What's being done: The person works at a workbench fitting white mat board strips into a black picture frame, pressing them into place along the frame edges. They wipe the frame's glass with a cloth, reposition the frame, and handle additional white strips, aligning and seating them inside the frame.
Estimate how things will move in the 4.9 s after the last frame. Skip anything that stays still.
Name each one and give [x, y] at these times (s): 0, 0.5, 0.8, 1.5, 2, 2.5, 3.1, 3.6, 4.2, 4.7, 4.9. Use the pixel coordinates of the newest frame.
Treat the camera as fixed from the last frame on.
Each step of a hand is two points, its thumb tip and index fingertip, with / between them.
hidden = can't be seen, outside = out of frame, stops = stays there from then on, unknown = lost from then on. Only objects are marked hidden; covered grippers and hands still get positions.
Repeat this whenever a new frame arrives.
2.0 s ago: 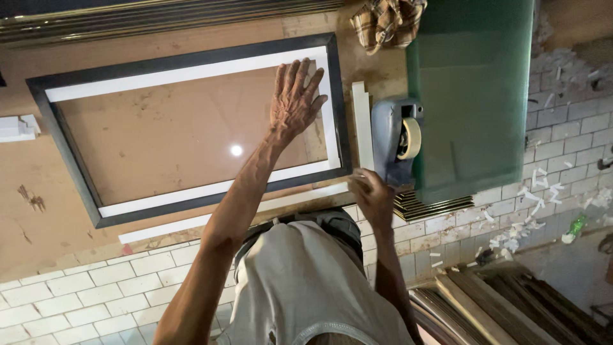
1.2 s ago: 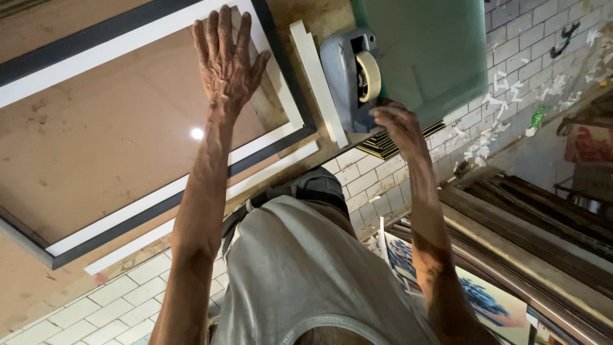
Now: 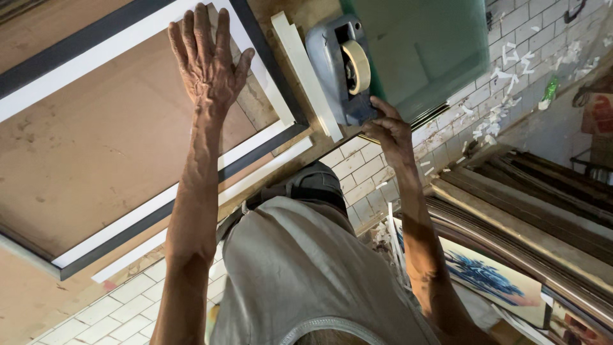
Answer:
left hand: [248, 51]/[220, 14] [252, 50]/[223, 11] [250, 49]/[220, 11] [246, 83]/[270, 74] [241, 85]/[261, 84] [282, 121]/[292, 108] [278, 126]/[287, 106] [243, 87]/[268, 76] [240, 86]/[266, 72] [281, 124]/[296, 119] [281, 128]/[300, 123]
right hand: [367, 129]/[365, 124] [357, 146]/[357, 144] [300, 146]/[305, 114] [300, 143]/[296, 109] [312, 137]/[310, 126] [301, 140]/[318, 96] [297, 131]/[303, 110] [300, 126]/[307, 110] [302, 122]/[311, 104] stops

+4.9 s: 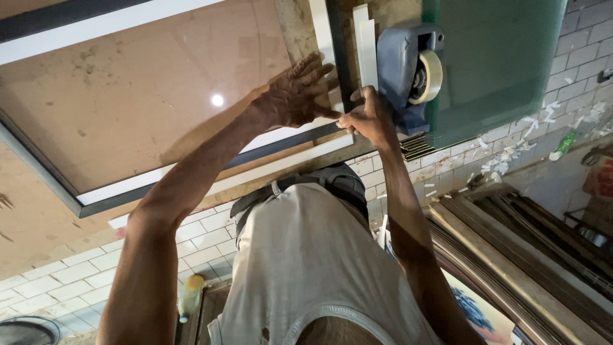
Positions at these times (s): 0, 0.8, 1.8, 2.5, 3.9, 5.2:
left hand: [322, 119]/[341, 118] [319, 121]/[331, 116] [339, 113]/[341, 103] [337, 116]/[336, 87] [350, 112]/[352, 96] outside
right hand: [344, 119]/[355, 100] [353, 152]/[360, 140] [422, 140]/[424, 135] [418, 110]/[416, 103] [368, 112]/[350, 78] [320, 37]/[313, 1]

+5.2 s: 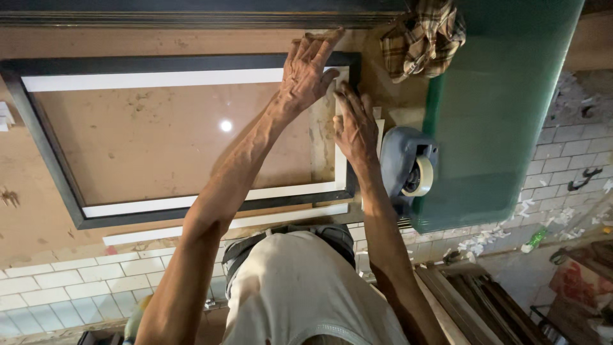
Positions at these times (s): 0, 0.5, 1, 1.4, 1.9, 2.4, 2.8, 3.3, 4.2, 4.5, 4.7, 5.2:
left hand: [336, 74]/[338, 30] [329, 73]/[338, 38] [333, 56]/[337, 58] [334, 61]/[335, 57] [340, 68]/[345, 68] [333, 48]/[341, 52] [327, 59]/[333, 56] [330, 57]/[333, 57] [332, 63]/[333, 40] [324, 80]/[331, 65] [327, 82]/[333, 65] [321, 86]/[334, 66]

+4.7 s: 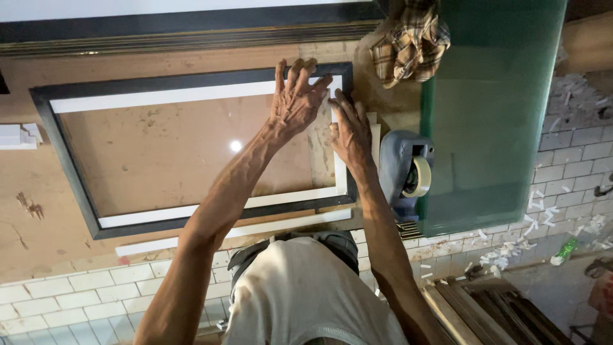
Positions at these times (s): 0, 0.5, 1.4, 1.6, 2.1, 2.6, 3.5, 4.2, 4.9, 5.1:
short white mat board strip: [375, 149] [375, 149] [375, 149] [375, 149] [375, 149] [375, 149] [375, 149] [375, 149] [352, 156] [316, 143]
left hand: [325, 94]/[330, 77] [320, 98]/[331, 78] [316, 99]/[312, 63] [312, 151]/[321, 131] [313, 201]/[333, 190] [327, 188]/[345, 180] [308, 225]/[314, 218] [312, 227]/[318, 220] [350, 204]/[349, 193] [321, 185]/[324, 185]
right hand: [335, 126]/[331, 99] [333, 128]/[331, 102] [334, 121]/[332, 99] [343, 140]/[349, 119] [416, 226]/[425, 214] [408, 187]/[407, 180] [405, 197]/[416, 186] [364, 208]/[388, 201] [349, 228]/[387, 222] [320, 225]/[357, 203]

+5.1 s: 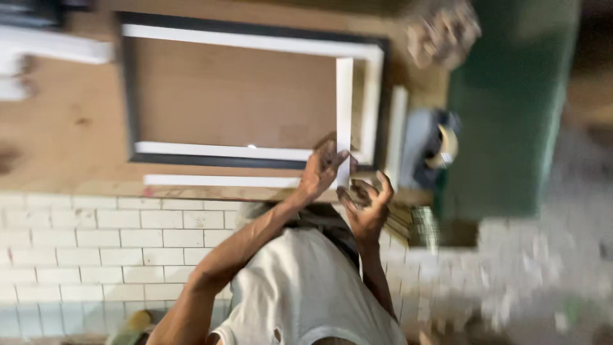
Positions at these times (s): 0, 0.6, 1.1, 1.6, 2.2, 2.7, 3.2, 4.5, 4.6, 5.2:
short white mat board strip: [344, 123] [192, 84] [201, 83] [204, 97] [210, 102] [213, 102] [226, 97] [237, 89] [236, 89] [220, 97]
piece of clear tape: hidden [211, 117] [219, 100] [212, 62] [198, 56] [205, 43] [219, 35] hidden hidden hidden
left hand: [347, 154]/[348, 158] [180, 109]/[168, 87] [179, 109]/[179, 95] [186, 91]/[188, 77] [186, 90]/[189, 76] [185, 86]/[185, 69] [197, 85]/[192, 64] [201, 81]/[199, 64] [200, 80]/[200, 66] [188, 84]/[183, 63]
right hand: [340, 193]/[379, 173] [207, 132]/[221, 86] [219, 113]/[221, 97] [207, 71]/[210, 56] [193, 60]/[204, 39] [211, 51]/[206, 34] [229, 16]/[211, 18] outside [211, 9]/outside [218, 54]/[203, 34]

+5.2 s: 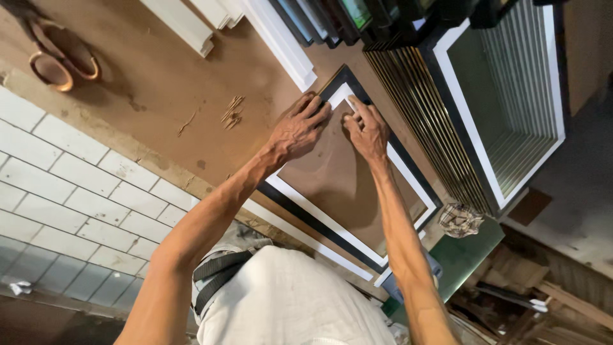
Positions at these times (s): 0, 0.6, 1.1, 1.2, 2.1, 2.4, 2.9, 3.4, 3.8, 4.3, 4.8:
short white mat board strip: [305, 131] [301, 132] [301, 129] [301, 130] [298, 118] [299, 114] [286, 97] [279, 92] [277, 89] [269, 86] [269, 90]
left hand: [317, 129]/[328, 113] [313, 127]/[323, 112] [313, 124]/[325, 109] [313, 124]/[325, 108] [296, 133]/[309, 120] [254, 157]/[271, 145] [228, 150]/[247, 155] [216, 142]/[241, 150] [215, 141]/[236, 147] [208, 140]/[230, 144] [213, 143]/[230, 145]
right hand: [347, 119]/[351, 97] [331, 119]/[340, 90] [339, 126]/[349, 102] [337, 118]/[349, 94] [358, 230]/[366, 222] [357, 260]/[364, 254] [405, 296]/[406, 292] [396, 288]/[397, 287] [390, 294]/[398, 287] [384, 293]/[391, 290] [385, 292]/[392, 289]

